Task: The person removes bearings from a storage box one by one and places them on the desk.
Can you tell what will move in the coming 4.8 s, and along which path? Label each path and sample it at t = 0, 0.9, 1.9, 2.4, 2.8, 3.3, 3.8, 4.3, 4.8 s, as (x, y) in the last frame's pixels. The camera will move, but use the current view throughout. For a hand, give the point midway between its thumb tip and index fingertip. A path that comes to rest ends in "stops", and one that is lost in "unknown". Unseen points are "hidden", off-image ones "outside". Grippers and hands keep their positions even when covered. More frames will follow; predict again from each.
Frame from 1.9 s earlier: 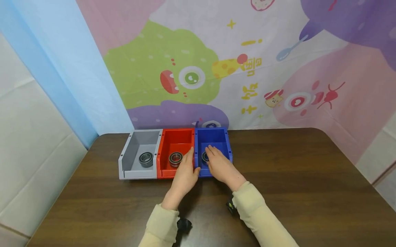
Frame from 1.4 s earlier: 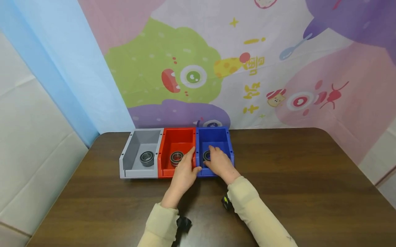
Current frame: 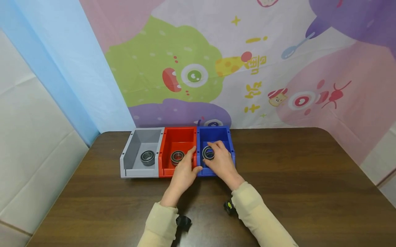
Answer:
black and silver ball bearing: (209, 153) (223, 152) (245, 150) (249, 156) (250, 163) (249, 170) stops
right hand: (203, 150) (216, 150) (235, 147) (240, 154) (243, 161) (242, 168) (243, 171) stops

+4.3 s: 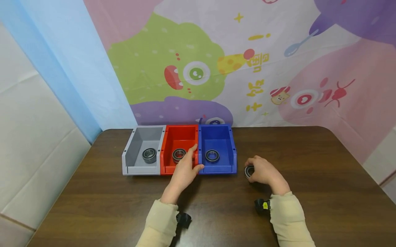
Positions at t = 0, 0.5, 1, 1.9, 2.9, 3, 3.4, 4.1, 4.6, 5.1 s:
right hand: (243, 171) (243, 171) (243, 170) (207, 152) (204, 153) stops

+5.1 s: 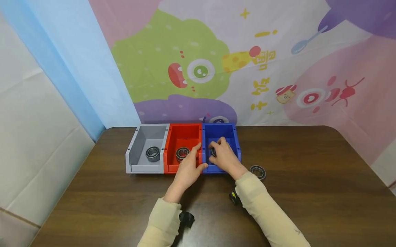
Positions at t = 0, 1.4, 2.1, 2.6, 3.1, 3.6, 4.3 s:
black and silver ball bearing: (213, 152) (222, 157) (225, 161) (230, 165) (233, 172) (233, 181) (235, 187)
right hand: (207, 151) (213, 156) (217, 160) (220, 164) (223, 170) (224, 179) (227, 186)

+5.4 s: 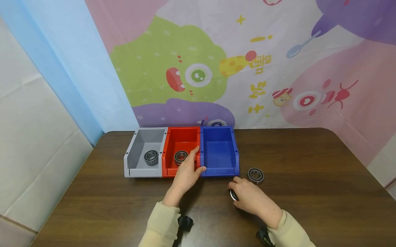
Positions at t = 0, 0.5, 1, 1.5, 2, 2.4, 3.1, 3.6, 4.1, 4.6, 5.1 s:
right hand: (229, 192) (229, 192) (228, 192) (227, 184) (232, 155) stops

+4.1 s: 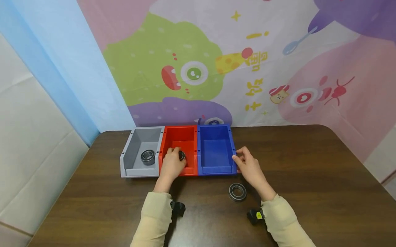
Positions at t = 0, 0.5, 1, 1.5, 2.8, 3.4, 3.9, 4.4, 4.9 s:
black and silver ball bearing: (181, 156) (181, 156) (180, 156) (182, 156) (187, 161) (195, 167) (203, 175) (210, 185) (214, 190)
left hand: (182, 152) (182, 152) (182, 152) (183, 153) (190, 158) (197, 165) (206, 174) (212, 184) (213, 191)

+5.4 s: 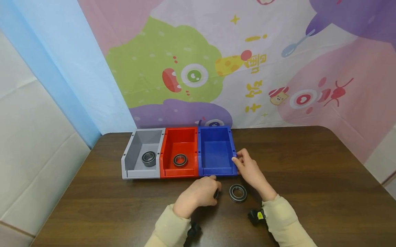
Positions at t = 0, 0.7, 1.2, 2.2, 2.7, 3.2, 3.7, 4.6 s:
left hand: (215, 193) (215, 194) (216, 190) (184, 151) (187, 155) (186, 156) (186, 155) (184, 151)

